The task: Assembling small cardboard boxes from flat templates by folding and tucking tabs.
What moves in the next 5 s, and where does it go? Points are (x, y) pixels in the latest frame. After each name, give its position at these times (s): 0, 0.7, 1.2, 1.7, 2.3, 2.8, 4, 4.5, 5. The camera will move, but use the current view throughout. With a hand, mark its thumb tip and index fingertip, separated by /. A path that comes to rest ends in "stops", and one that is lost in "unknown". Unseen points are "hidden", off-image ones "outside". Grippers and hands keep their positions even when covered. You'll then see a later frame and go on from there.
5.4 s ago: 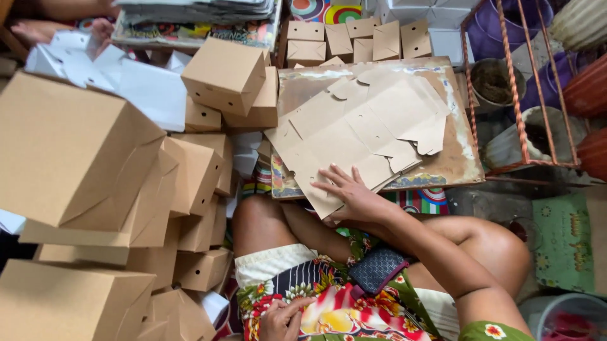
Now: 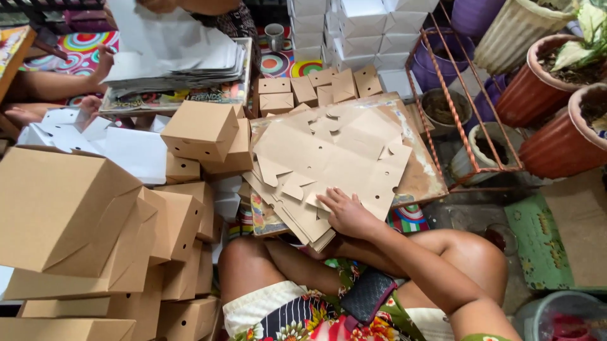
brown cardboard box template: (332, 163) (321, 177) (319, 174) (321, 186) (317, 181) stops
dark quilted wallet: (367, 295) (367, 295) (367, 295) (367, 295) (356, 287) (346, 298) (350, 309) (477, 267) (506, 233)
right hand: (336, 217)/(318, 198) (347, 209)/(341, 208) (347, 202)/(344, 201) (346, 226)/(330, 209) (375, 275)/(373, 276) (347, 315)/(346, 306) (388, 334)/(378, 300) (483, 293)/(486, 290) (517, 247)/(525, 240)

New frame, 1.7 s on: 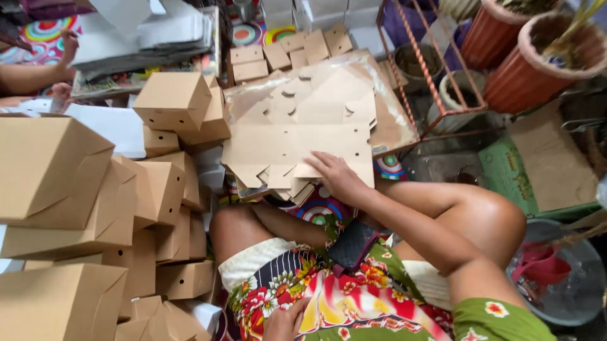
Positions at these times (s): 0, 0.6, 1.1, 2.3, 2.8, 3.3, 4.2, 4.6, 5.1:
dark quilted wallet: (353, 245) (340, 239) (330, 247) (335, 257) (447, 205) (476, 174) stops
left hand: (305, 318)/(309, 299) (311, 295)/(318, 276) (321, 273)/(327, 260) (310, 274)/(318, 291) (318, 267)/(316, 232) (320, 264)/(328, 260) (322, 253)/(334, 248) (311, 249)/(320, 237) (285, 216)/(288, 207)
right hand: (323, 182)/(306, 168) (356, 225)/(355, 227) (330, 260)/(329, 253) (367, 272)/(358, 245) (452, 228)/(455, 225) (486, 185)/(494, 179) (325, 195)/(315, 170) (332, 158)/(332, 161) (340, 155)/(334, 158)

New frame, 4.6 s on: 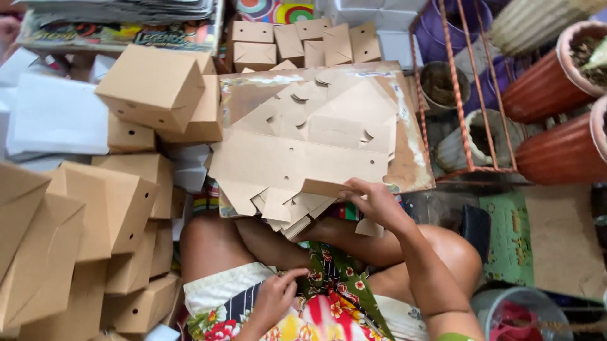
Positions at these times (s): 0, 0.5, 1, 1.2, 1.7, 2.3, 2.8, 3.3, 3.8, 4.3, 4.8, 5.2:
brown cardboard box template: (302, 169) (297, 177) (287, 171) (287, 172) (289, 175) (285, 171) (284, 170) (285, 174) (287, 175) (287, 178) (289, 177) (286, 181)
left hand: (295, 282)/(307, 271) (274, 248)/(280, 237) (276, 237)/(274, 212) (283, 239)/(261, 211) (293, 230)/(258, 205) (290, 224)/(249, 201) (285, 215)/(255, 191) (283, 210)/(278, 202) (278, 214)/(274, 208) (311, 211)/(311, 207) (307, 210)/(299, 187) (300, 207)/(298, 189)
right hand: (343, 195)/(343, 197) (355, 195)/(346, 197) (337, 183)/(339, 176) (335, 182)/(338, 178) (337, 184)/(336, 178) (334, 191)/(333, 188) (335, 194)/(332, 190) (333, 195)/(331, 191) (339, 188)/(336, 185) (338, 194)/(334, 198) (341, 190)/(331, 195) (381, 207)/(367, 188)

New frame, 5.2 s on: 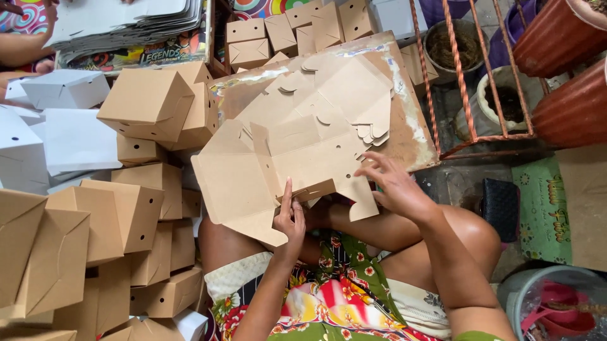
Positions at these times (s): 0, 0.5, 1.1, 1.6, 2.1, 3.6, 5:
brown cardboard box template: (285, 175) (279, 171) (277, 173) (282, 192) (287, 213) (309, 289) (326, 285)
left hand: (295, 199)/(290, 183) (291, 199)/(286, 178) (296, 212)/(295, 193) (267, 228)/(273, 224) (266, 233)/(269, 228) (273, 281)/(278, 286) (281, 296)/(286, 298)
right hand: (376, 192)/(358, 174) (322, 190)/(325, 186) (321, 193)/(315, 180) (329, 233)/(319, 231) (327, 219)/(323, 217) (323, 288)/(337, 289) (361, 286)/(354, 254)

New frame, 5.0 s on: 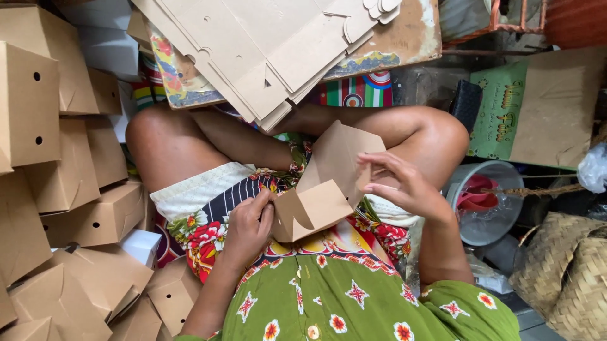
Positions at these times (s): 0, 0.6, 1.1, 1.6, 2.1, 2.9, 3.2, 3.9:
brown cardboard box template: (324, 189) (316, 196) (318, 195) (321, 194) (307, 181) (323, 181) stops
left hand: (269, 204)/(276, 207) (271, 207)/(279, 210) (277, 205)/(284, 208) (278, 204)/(288, 202) (261, 203)/(269, 197) (276, 194)/(280, 193) (278, 193)/(282, 192) (280, 192)/(288, 179)
right hand: (366, 187)/(359, 155) (334, 204)/(323, 166) (325, 201)/(327, 182) (330, 203)/(338, 188) (315, 203)/(322, 195) (319, 213)/(323, 209) (310, 214)/(313, 210) (307, 198)/(312, 194)

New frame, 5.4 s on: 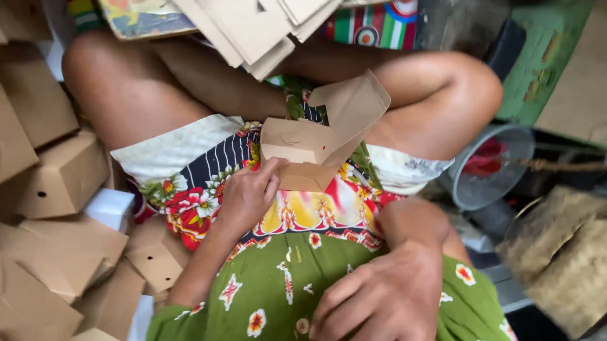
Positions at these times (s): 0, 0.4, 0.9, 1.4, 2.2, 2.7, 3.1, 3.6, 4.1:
brown cardboard box template: (318, 140) (318, 142) (299, 146) (300, 150) (306, 145) (311, 153) (310, 150) (332, 121) (336, 170)
left hand: (274, 177)/(283, 170) (273, 172)/(287, 158) (276, 176)/(284, 165) (280, 180)/(287, 169) (283, 180)/(291, 167) (283, 182)/(287, 179) (286, 185)/(296, 173) (273, 195)/(245, 151) (258, 209)/(219, 167)
right hand: (406, 327)/(397, 329) (358, 152)/(367, 101) (295, 186)/(277, 159) (300, 124)/(288, 98) (322, 134)/(309, 88) (305, 140)/(288, 101) (308, 124)/(297, 119) (345, 129)/(375, 65) (359, 205)/(416, 122)

